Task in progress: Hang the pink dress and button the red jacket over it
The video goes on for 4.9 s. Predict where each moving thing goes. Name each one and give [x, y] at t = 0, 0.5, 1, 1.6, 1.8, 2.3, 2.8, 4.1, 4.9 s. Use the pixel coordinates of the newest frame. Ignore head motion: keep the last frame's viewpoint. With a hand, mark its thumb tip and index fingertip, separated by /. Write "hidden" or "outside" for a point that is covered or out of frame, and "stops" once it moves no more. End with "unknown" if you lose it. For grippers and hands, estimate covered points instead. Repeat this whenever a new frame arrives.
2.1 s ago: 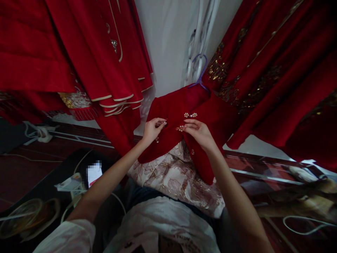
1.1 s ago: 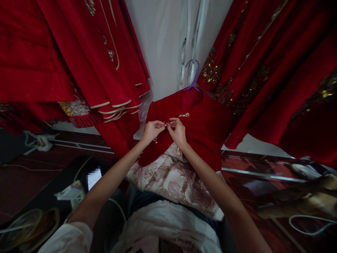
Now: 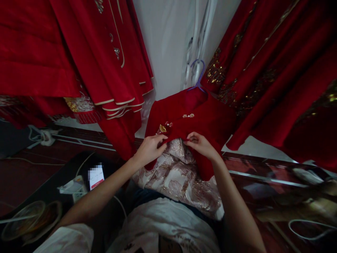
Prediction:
left hand: [166, 145]/[170, 141] [174, 163]/[178, 156] [166, 150]/[168, 149] [166, 148]/[168, 147] [166, 148]/[167, 146] [166, 147]/[167, 145] [166, 144]/[165, 140] [168, 141]/[171, 136] [171, 126]/[176, 123]
right hand: [185, 142]/[188, 139] [180, 147]/[183, 143] [178, 151]/[178, 146] [174, 150]/[176, 142] [171, 148]/[172, 142] [172, 145]/[171, 142] [185, 136]/[184, 134] [193, 136]/[192, 136] [194, 137]/[193, 137]

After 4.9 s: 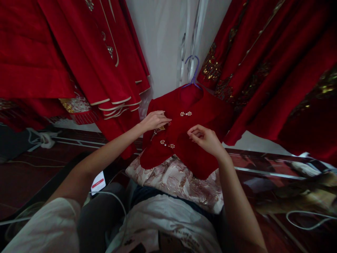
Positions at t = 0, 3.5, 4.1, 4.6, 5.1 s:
red jacket with floral clasps: [185, 129] [167, 116] stops
pink brocade dress: [176, 179] [182, 159] stops
right hand: [190, 134]/[189, 134] [229, 106]/[228, 104] [236, 123]/[235, 124] [235, 122]/[233, 122] [250, 122]/[245, 121]

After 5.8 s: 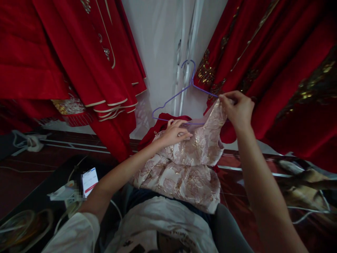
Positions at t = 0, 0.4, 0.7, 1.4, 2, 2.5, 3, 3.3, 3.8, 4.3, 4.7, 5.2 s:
red jacket with floral clasps: [164, 121] [164, 121] [164, 121] [164, 121] [164, 121] [164, 121] [164, 121] [164, 121] [154, 127] [144, 133] [143, 127] [149, 128]
left hand: [190, 136]/[188, 136] [161, 114]/[161, 115] [141, 114]/[143, 117] [153, 97]/[154, 105] [139, 113]/[138, 122] [138, 112]/[137, 121] [139, 110]/[137, 119] [163, 98]/[160, 106] unknown
right hand: [222, 97]/[223, 97] [220, 102]/[226, 107] [220, 102]/[227, 107] [221, 102]/[228, 106] [222, 101]/[229, 105] [223, 100]/[229, 105] [222, 100]/[230, 104] [221, 101]/[228, 106] [217, 103]/[223, 108] [218, 102]/[224, 107] [218, 102]/[224, 107] [210, 103]/[216, 111]

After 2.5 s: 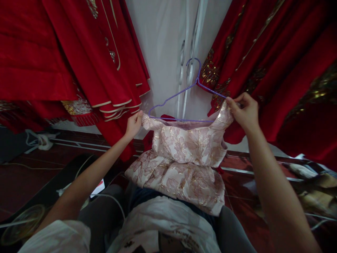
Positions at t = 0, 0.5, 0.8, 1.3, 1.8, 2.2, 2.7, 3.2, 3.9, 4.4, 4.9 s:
red jacket with floral clasps: [167, 118] [167, 118] [167, 118] [157, 126] [147, 133] [147, 127] [153, 128] [178, 105] [185, 103] [193, 106] [190, 107]
purple hanger: [197, 83] [197, 83] [197, 82] [196, 83] [196, 83] [194, 84] [191, 85] [190, 85] [191, 85] stops
left hand: [142, 112]/[141, 121] [143, 110]/[141, 120] [167, 99]/[164, 106] unknown
right hand: [228, 100]/[235, 104] [227, 100]/[235, 104] [226, 101]/[233, 106] [222, 102]/[228, 108] [223, 102]/[229, 107] [223, 102]/[229, 107] [214, 103]/[220, 111] [192, 112]/[196, 112] [208, 100]/[212, 96] [260, 109]/[258, 102] [243, 116]/[240, 111]

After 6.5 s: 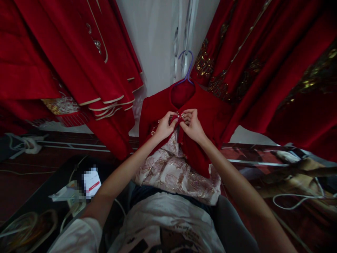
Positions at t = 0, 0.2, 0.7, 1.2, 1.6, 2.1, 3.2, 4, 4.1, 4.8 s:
red jacket with floral clasps: [185, 134] [185, 135] [185, 129] [185, 129] [184, 129] [185, 126] [182, 123] [180, 134] [179, 134] [182, 123]
left hand: [177, 119]/[177, 116] [177, 120]/[179, 116] [181, 118]/[179, 116] [180, 119]/[181, 118] [180, 118]/[182, 118] [181, 120]/[185, 117] [169, 133]/[169, 133] [162, 127]/[157, 123] [160, 128]/[158, 123] [161, 125]/[160, 122]
right hand: [180, 122]/[185, 114] [180, 120]/[183, 114] [184, 116]/[183, 113] [184, 117]/[183, 112] [183, 118]/[183, 112] [181, 127]/[186, 110] [170, 136]/[174, 131] [169, 126]/[172, 120] [165, 123]/[168, 117] [163, 123]/[161, 120]

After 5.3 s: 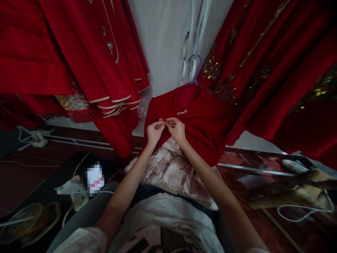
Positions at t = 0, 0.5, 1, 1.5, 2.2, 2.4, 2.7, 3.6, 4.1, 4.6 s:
left hand: [164, 125]/[164, 123] [165, 126]/[165, 124] [164, 144]/[160, 131] [156, 144]/[158, 139] [169, 153]/[171, 149] [165, 147]/[167, 142] [166, 145]/[167, 143] [167, 147]/[165, 143] [166, 147]/[166, 144] [164, 145]/[165, 142]
right hand: [168, 124]/[166, 121] [168, 123]/[167, 121] [180, 134]/[179, 133] [177, 147]/[177, 140] [173, 149]/[173, 143] [172, 147]/[172, 142] [173, 147]/[173, 142] [170, 143]/[169, 141] stops

